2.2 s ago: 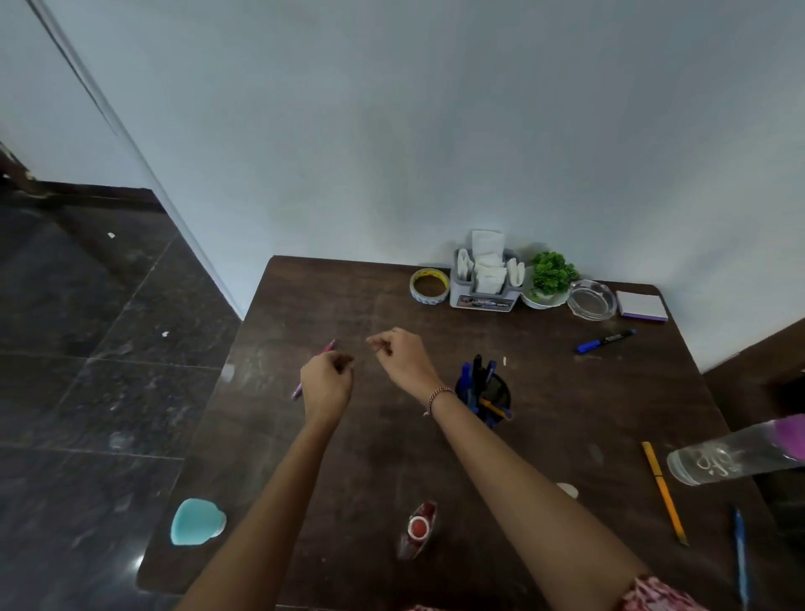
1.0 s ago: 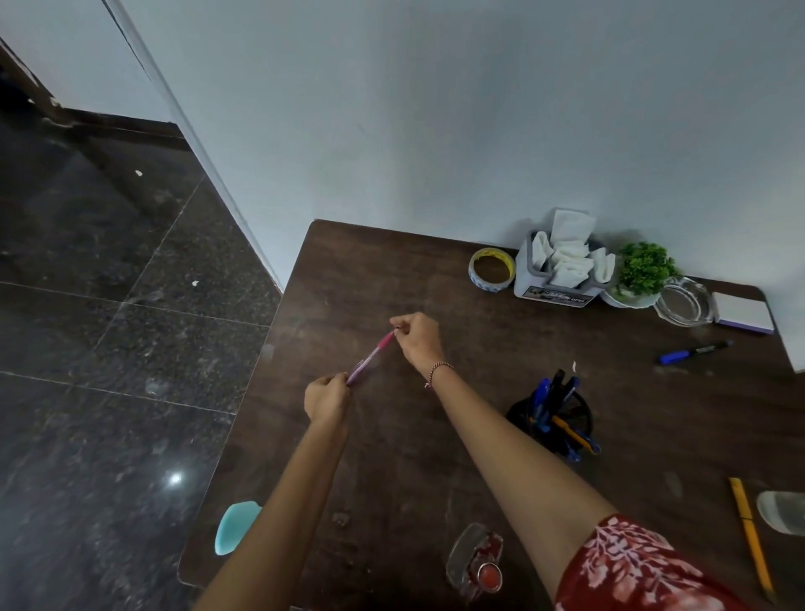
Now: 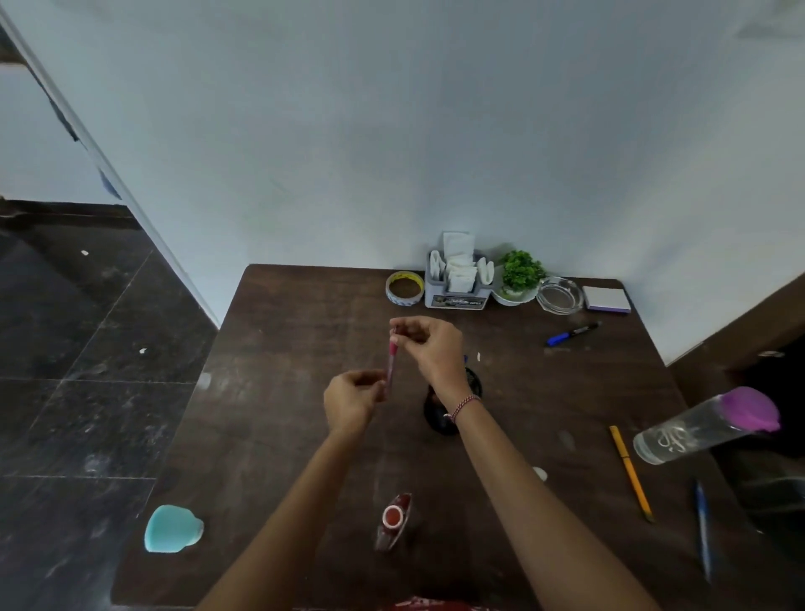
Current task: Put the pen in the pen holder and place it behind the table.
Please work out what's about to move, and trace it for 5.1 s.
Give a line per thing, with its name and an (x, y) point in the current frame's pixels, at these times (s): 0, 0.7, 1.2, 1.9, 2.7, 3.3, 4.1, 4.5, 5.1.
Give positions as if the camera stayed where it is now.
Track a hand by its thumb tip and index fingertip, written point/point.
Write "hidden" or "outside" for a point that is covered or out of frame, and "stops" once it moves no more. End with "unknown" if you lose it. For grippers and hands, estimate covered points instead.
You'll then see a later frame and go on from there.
pink pen: (391, 364) (481, 362) (476, 372) (480, 381) hidden hidden hidden hidden hidden
black marker with blue cap: (572, 334) (572, 334) (572, 334) (572, 334) (572, 334) (572, 335) (564, 327) (560, 331) (508, 336)
left hand: (384, 384)/(385, 375) (480, 363)/(480, 354) (472, 373)/(469, 371) (471, 347)/(477, 338) (554, 325)/(541, 336) (557, 322)/(561, 330) (537, 332)/(531, 327) (528, 331)/(523, 322) (501, 317)/(497, 308)
right hand: (393, 339)/(393, 325) (482, 358)/(482, 347) (479, 376)/(478, 367) (510, 364)/(500, 354) (613, 335)/(609, 324) (604, 331)/(604, 319) (606, 327)/(604, 314) (600, 341)/(600, 326) (528, 370)/(526, 357)

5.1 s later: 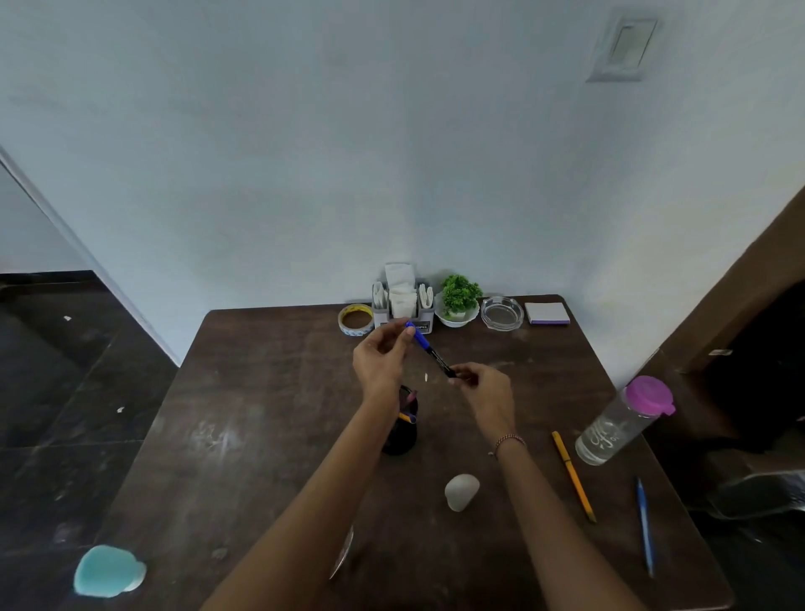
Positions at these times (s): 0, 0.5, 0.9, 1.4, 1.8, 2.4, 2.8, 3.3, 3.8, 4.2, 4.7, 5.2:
black marker with blue cap: (430, 350) (397, 370) (396, 389) (402, 396) (407, 401) stops
orange pen: (574, 476) (574, 476) (574, 476) (574, 476) (574, 476) (574, 476) (574, 476) (572, 474) (561, 471) (532, 436) (467, 388) (411, 367)
left hand: (411, 331)/(407, 323) (398, 352)/(394, 341) (391, 384)/(390, 379) (396, 390)/(400, 389) (395, 384)/(402, 379) (488, 416)/(497, 414) (548, 455)/(556, 466) (562, 475)/(577, 486) (563, 488)/(577, 489) (532, 456)/(545, 452) (472, 395)/(471, 396) (412, 373)/(411, 373)
right hand: (452, 381)/(451, 369) (411, 377)/(408, 362) (401, 390)/(396, 372) (411, 402)/(400, 387) (419, 390)/(414, 374) (529, 437)/(525, 422) (588, 481)/(579, 472) (591, 495)/(574, 487) (573, 490)/(565, 480) (540, 454)/(534, 444) (476, 413)/(471, 399) (422, 378)/(414, 371)

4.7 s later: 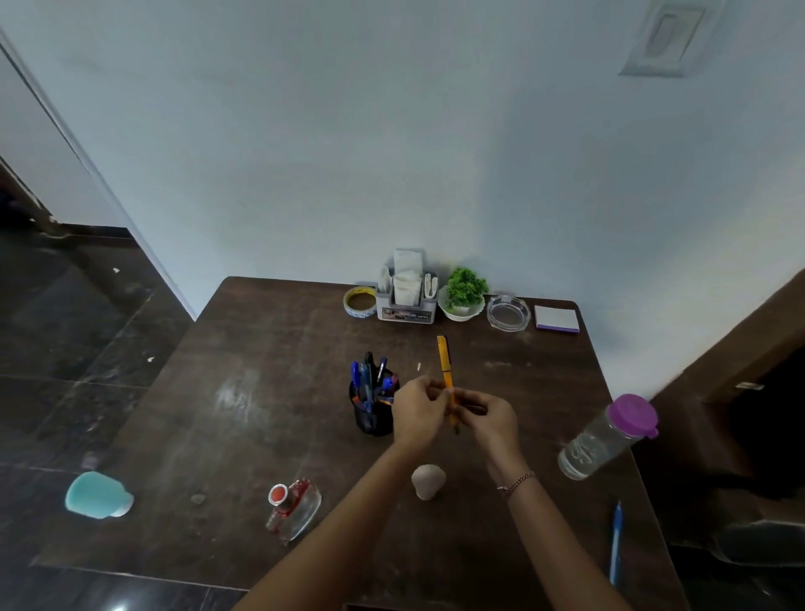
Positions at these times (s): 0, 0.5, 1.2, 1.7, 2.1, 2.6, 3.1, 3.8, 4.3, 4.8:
orange pen: (448, 380) (394, 353) (376, 341) (374, 375) (376, 383) stops
left hand: (449, 388)/(448, 389) (392, 358)/(392, 358) (374, 349)/(374, 348) (376, 355)/(375, 349) (372, 366)/(371, 365) (376, 376)/(373, 375) (380, 361)/(387, 346) (490, 439)/(497, 433) (589, 515)/(586, 517) (611, 527)/(621, 541)
right hand: (451, 407)/(449, 392) (402, 364)/(396, 357) (373, 334)/(373, 319) (374, 349)/(372, 341) (375, 365)/(372, 356) (378, 377)/(373, 366) (403, 368)/(394, 352) (503, 447)/(496, 436) (595, 523)/(588, 504) (620, 555)/(620, 541)

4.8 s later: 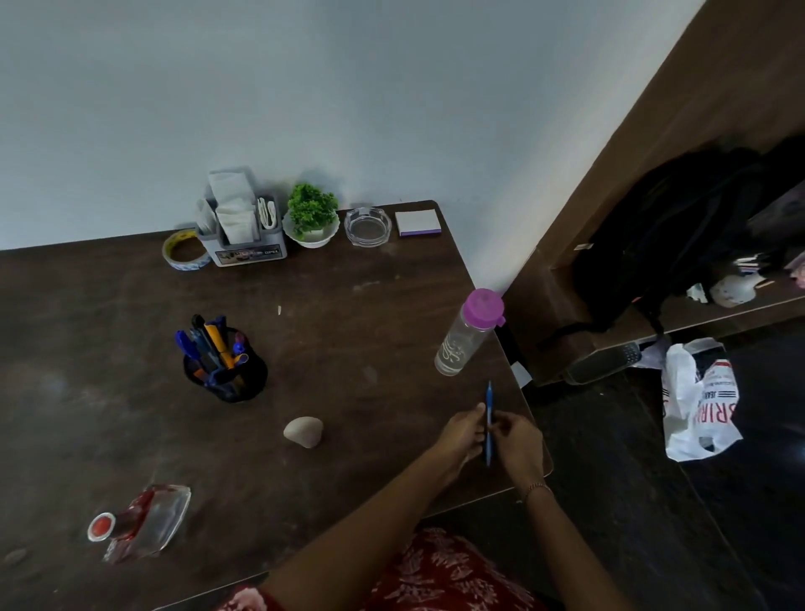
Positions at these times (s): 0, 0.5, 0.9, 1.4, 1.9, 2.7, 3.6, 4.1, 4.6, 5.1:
light blue pen: (488, 425) (475, 430) (430, 416) (357, 382) (266, 340) (178, 335) (179, 366) stops
left hand: (482, 409)/(491, 417) (464, 423)/(475, 426) (425, 418)/(429, 417) (354, 380)/(359, 381) (267, 346)/(272, 343) (186, 333)/(180, 332) (195, 371)/(193, 369) (167, 378)/(176, 371) (164, 373)/(172, 367) (119, 363)/(122, 360)
right hand: (492, 427)/(493, 414) (478, 436)/(476, 423) (431, 420)/(427, 411) (360, 390)/(355, 379) (275, 355)/(271, 341) (187, 325)/(184, 303) (187, 369)/(183, 356) (188, 375)/(185, 365) (182, 367)/(175, 343) (210, 299)/(205, 292)

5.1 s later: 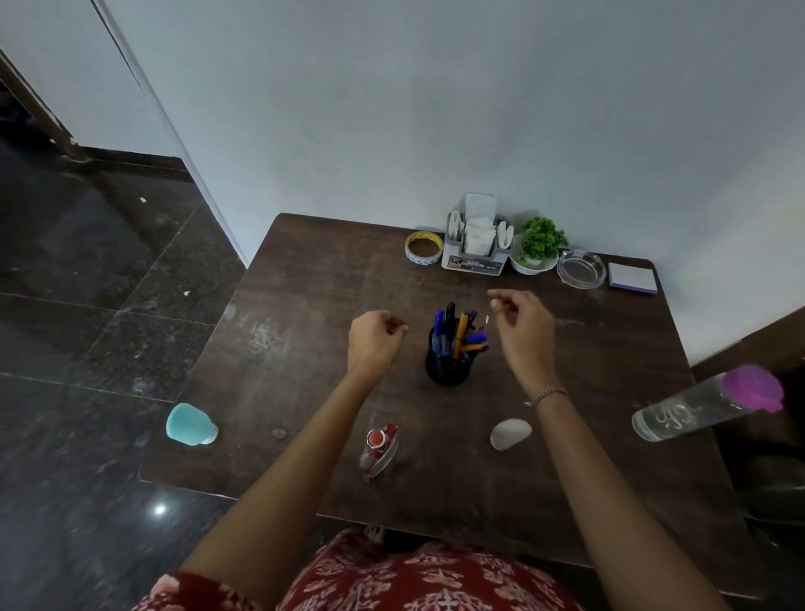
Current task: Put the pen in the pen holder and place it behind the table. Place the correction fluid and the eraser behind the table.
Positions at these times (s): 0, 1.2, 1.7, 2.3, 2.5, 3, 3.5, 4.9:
black marker with blue cap: (475, 338) (471, 325) (418, 267) (397, 207) stops
orange pen: (460, 334) (455, 327) (406, 269) (386, 210) (388, 205) stops
light blue pen: (436, 343) (432, 329) (383, 273) (367, 216) stops
black mesh pen holder: (450, 357) (444, 351) (397, 295) (381, 236) (383, 229) stops
left hand: (403, 323)/(401, 321) (428, 338)/(425, 331) (380, 282)/(377, 277) (366, 224)/(362, 218) (367, 218)/(365, 212) (369, 218)/(366, 214) (367, 220)/(356, 216) (374, 369)/(379, 356)
right hand: (498, 297)/(491, 290) (458, 348)/(460, 337) (414, 289)/(416, 284) (393, 228)/(394, 225) (397, 224)/(397, 220) (397, 223)/(398, 222) (415, 225)/(413, 224) (421, 399)/(411, 378)

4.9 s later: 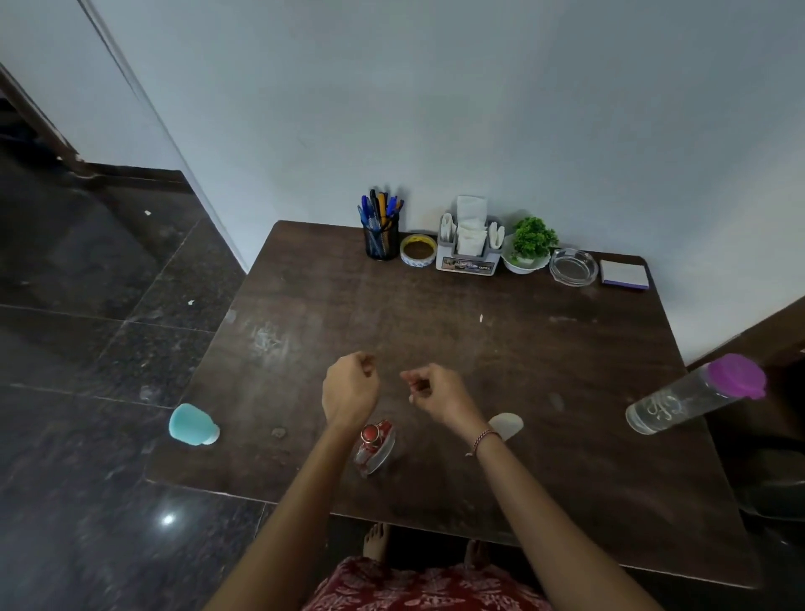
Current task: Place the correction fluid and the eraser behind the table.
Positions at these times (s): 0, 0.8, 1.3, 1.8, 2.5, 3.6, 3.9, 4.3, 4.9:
clear glass bottle with red cap: (374, 446) (377, 441) (354, 367) (330, 249) (341, 224) stops
left hand: (367, 367)/(373, 355) (370, 457)/(358, 444) (337, 373)/(340, 360) (309, 243)/(315, 240) (322, 219)/(330, 218) (307, 207)/(309, 198) (317, 218)/(325, 210) (371, 266)/(370, 246) (455, 389)/(460, 369)
right hand: (414, 396)/(404, 375) (390, 440)/(377, 421) (359, 366)/(355, 347) (334, 239)/(334, 228) (349, 208)/(351, 207) (349, 192)/(356, 181) (358, 209)/(368, 203) (399, 264)/(408, 254) (515, 378)/(498, 363)

